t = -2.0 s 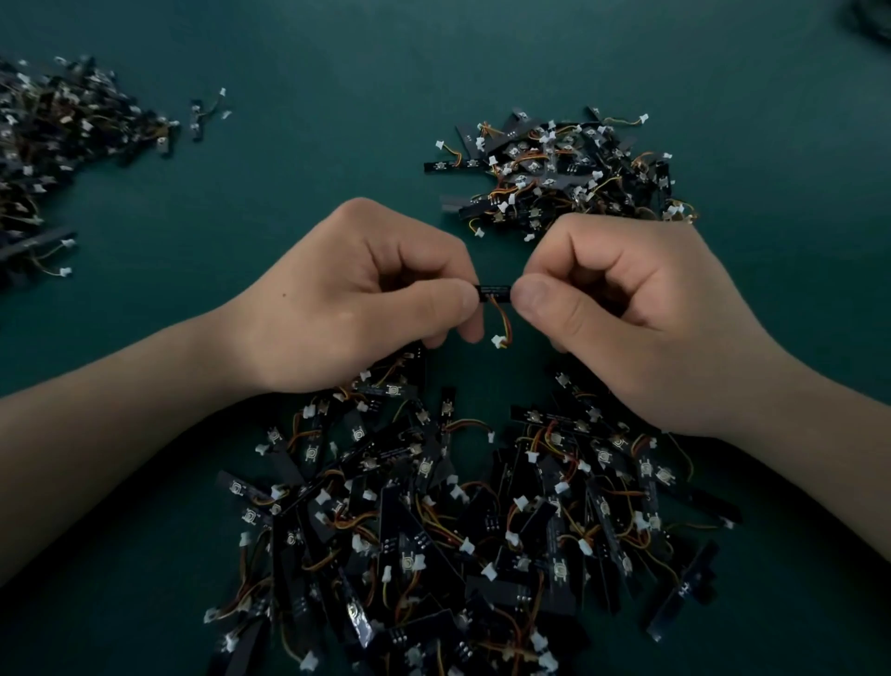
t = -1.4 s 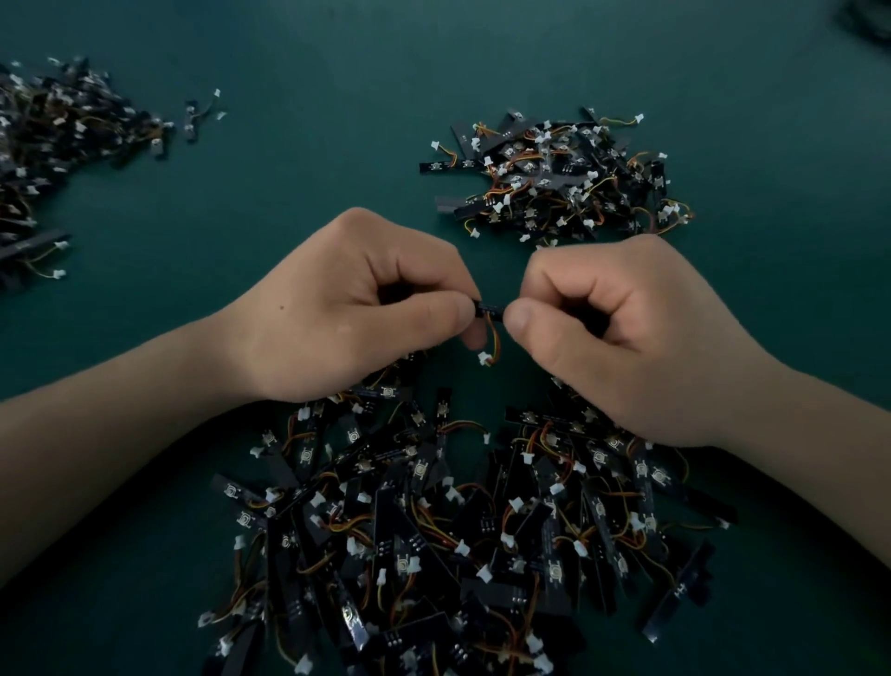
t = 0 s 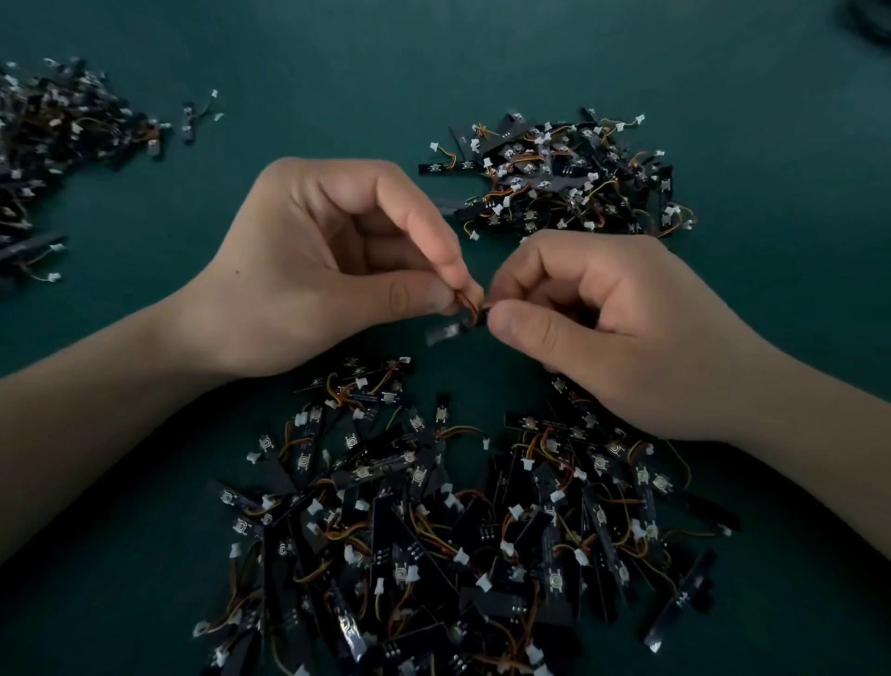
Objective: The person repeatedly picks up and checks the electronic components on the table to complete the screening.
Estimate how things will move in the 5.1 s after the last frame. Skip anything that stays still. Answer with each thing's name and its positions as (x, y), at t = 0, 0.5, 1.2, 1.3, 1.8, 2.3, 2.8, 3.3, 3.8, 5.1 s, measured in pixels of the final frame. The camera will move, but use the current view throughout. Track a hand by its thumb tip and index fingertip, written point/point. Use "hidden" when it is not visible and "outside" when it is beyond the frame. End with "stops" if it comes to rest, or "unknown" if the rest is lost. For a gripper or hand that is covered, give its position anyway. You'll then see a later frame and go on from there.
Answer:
black circuit strip with wire and white plug: (473, 322) (498, 272) (501, 308) (501, 314) (486, 325) (486, 325) (609, 99) hidden hidden hidden
black circuit strip with wire and white plug: hidden hidden hidden hidden hidden hidden hidden (470, 339) (488, 328) (494, 303)
left hand: (462, 294)/(452, 262) (470, 268)/(429, 314) (481, 301)/(425, 342) (481, 307)/(426, 347) (475, 315)/(405, 357) (473, 306)/(402, 344) (389, 399)/(459, 395) (459, 327)/(451, 333) (480, 312)/(473, 308) (473, 292)/(425, 343)
right hand: (490, 313)/(487, 315) (521, 262)/(538, 296) (510, 300)/(542, 323) (509, 303)/(541, 324) (498, 315)/(528, 331) (498, 317)/(531, 346) (609, 199)/(573, 231) (533, 298)/(511, 325) (490, 320)/(507, 348) (507, 294)/(539, 330)

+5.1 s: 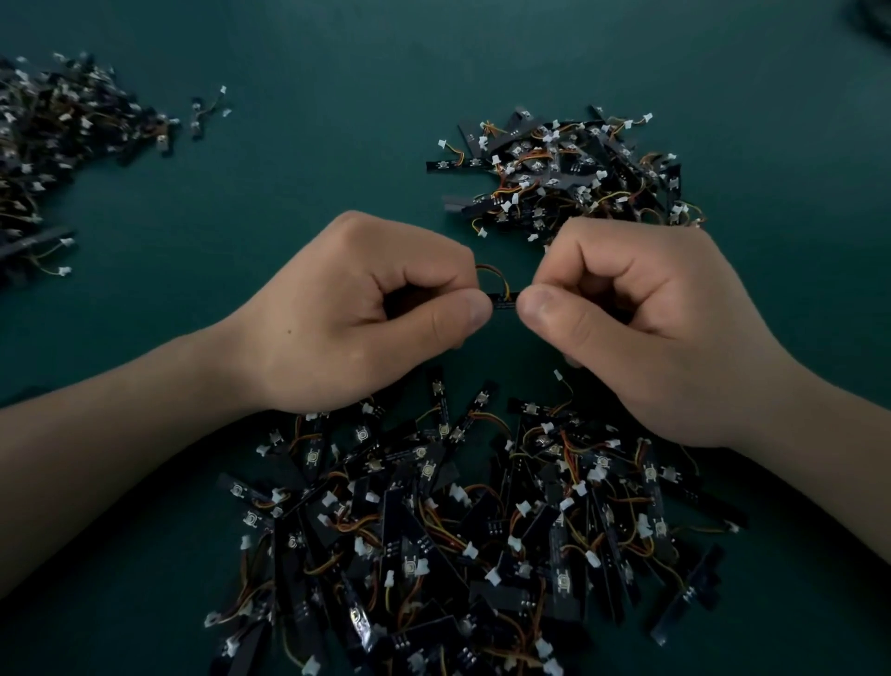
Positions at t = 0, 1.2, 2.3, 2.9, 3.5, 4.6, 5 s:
black circuit strip with wire and white plug: (471, 415) (471, 415) (471, 415) (499, 319) (503, 291) (491, 322) (486, 326)
left hand: (483, 288)/(435, 338) (475, 290)/(423, 339) (483, 410)/(514, 378) (489, 297)/(488, 303) (477, 285)/(444, 334) (472, 310)/(406, 356) (469, 309)/(396, 348)
right hand: (517, 291)/(548, 327) (507, 304)/(541, 337) (552, 238)/(514, 251) (514, 306)/(530, 353) (526, 279)/(545, 322) (511, 305)/(534, 344) (501, 315)/(533, 354)

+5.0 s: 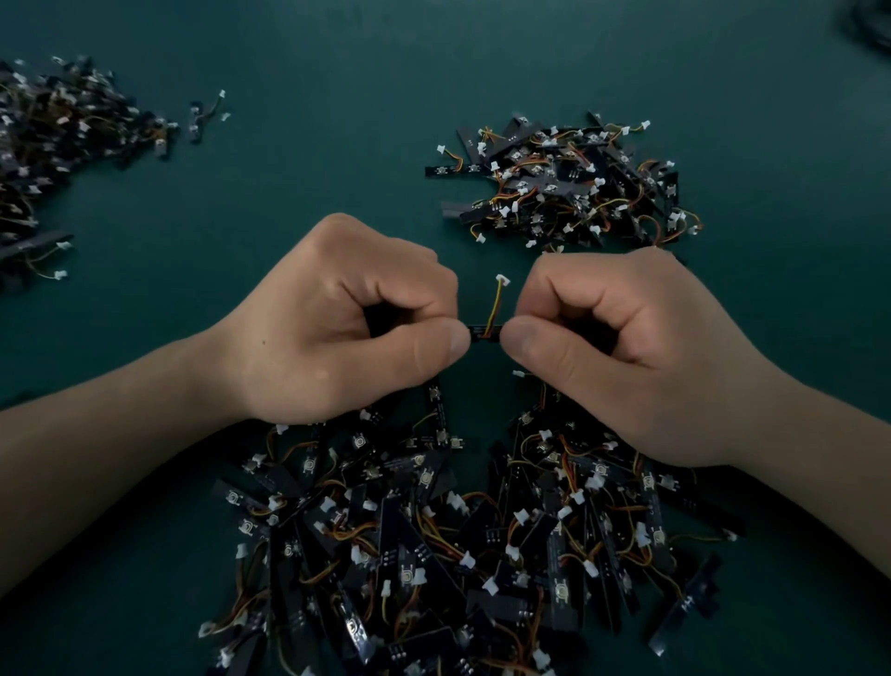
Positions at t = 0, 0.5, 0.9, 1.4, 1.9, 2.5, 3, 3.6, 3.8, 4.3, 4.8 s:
black circuit strip with wire and white plug: (484, 333) (521, 266) hidden hidden hidden hidden hidden hidden hidden hidden hidden
black circuit strip with wire and white plug: hidden hidden hidden (503, 357) (505, 299) (500, 308) (497, 311) (500, 320) (558, 178) hidden hidden
left hand: (467, 316)/(393, 355) (492, 312)/(472, 323) (498, 420)/(524, 387) (473, 311)/(476, 320) (454, 260)/(459, 272) (482, 304)/(458, 361) (474, 301)/(445, 361) (479, 296)/(455, 354) (473, 333)/(490, 342) (488, 409)/(490, 411) (457, 415)/(474, 417)
right hand: (499, 322)/(531, 361) (549, 261)/(588, 335) (543, 250)/(523, 290) (510, 299)/(526, 361) (525, 297)/(524, 339) (527, 292)/(551, 352) (517, 300)/(550, 360) (521, 307)/(574, 372) (583, 228)/(586, 307) (557, 239)/(511, 266) (549, 246)/(510, 290)

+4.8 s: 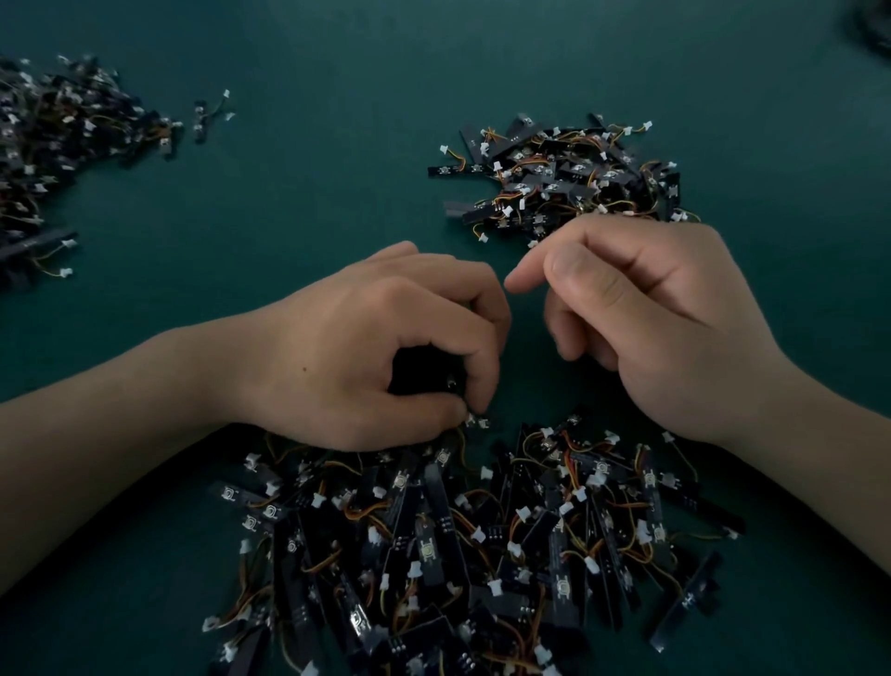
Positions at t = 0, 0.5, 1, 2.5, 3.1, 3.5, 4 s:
black circuit strip with wire and white plug: hidden (505, 307) (507, 288) (569, 228) hidden hidden hidden
black circuit strip with wire and white plug: hidden (485, 398) (485, 398) (485, 398) (500, 342) (507, 278) (500, 298)
left hand: (460, 413)/(476, 415) (492, 307)/(487, 301) (485, 274)/(480, 320) (453, 389)/(508, 361) (482, 316)/(492, 308) (484, 273)/(467, 299) (475, 280)/(423, 327)
right hand: (552, 246)/(513, 289) (499, 320)/(532, 363) (538, 274)/(533, 325) (592, 218)/(620, 300) (527, 294)/(522, 343) (531, 275)/(529, 333) (521, 289)/(532, 340)

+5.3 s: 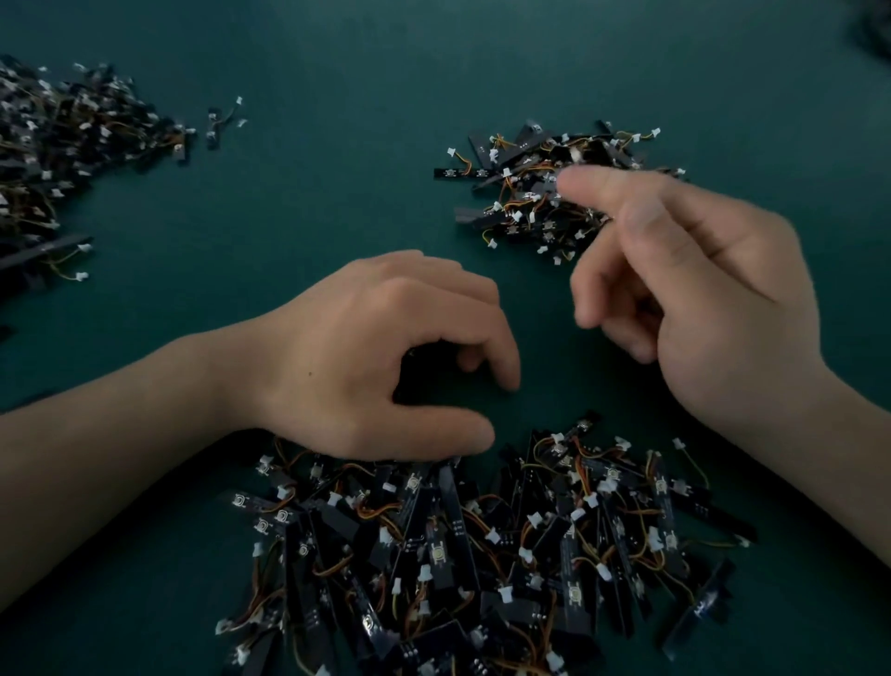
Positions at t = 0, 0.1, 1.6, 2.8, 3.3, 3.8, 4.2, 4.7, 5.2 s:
black circuit strip with wire and white plug: hidden hidden hidden (532, 340) (517, 318) (510, 318) (530, 310) hidden hidden
black circuit strip with wire and white plug: hidden hidden hidden (490, 417) (490, 417) (490, 417) (490, 417) (499, 431) (520, 329)
left hand: (495, 424)/(504, 386) (495, 465)/(504, 414) (519, 381)/(473, 381) (510, 306)/(482, 350) (500, 298)/(464, 352) (492, 296)/(466, 351) (496, 289)/(497, 335) (487, 408)/(481, 415) (501, 317)/(478, 342)
right hand: (627, 199)/(560, 200) (614, 209)/(545, 212) (547, 290)/(519, 362) (543, 323)/(563, 396) (536, 306)/(571, 377) (536, 303)/(547, 373) (550, 292)/(601, 375) (582, 230)/(558, 311) (535, 309)/(538, 358)

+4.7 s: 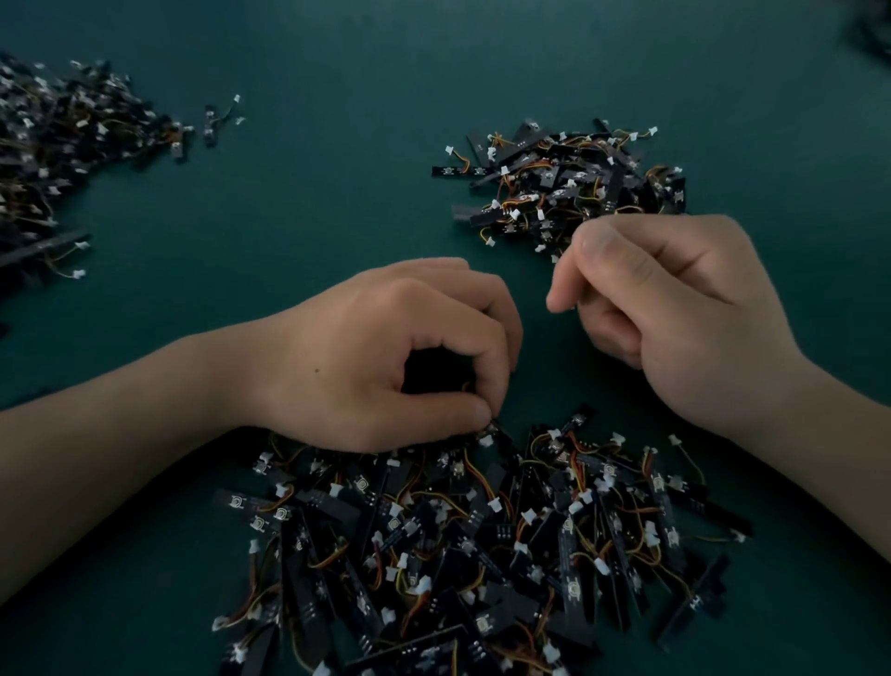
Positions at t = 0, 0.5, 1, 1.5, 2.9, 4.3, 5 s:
black circuit strip with wire and white plug: (497, 428) (518, 326) (511, 306) (511, 303) (528, 296) hidden hidden
left hand: (485, 405)/(479, 412) (499, 314)/(476, 339) (487, 254)/(436, 290) (486, 288)/(421, 331) (472, 290)/(492, 301) (500, 316)/(500, 308) (488, 283)/(464, 323)
right hand: (580, 227)/(556, 308) (533, 306)/(536, 355) (542, 286)/(538, 339) (531, 291)/(542, 333) (548, 297)/(606, 375) (508, 323)/(536, 360) (526, 301)/(552, 360)

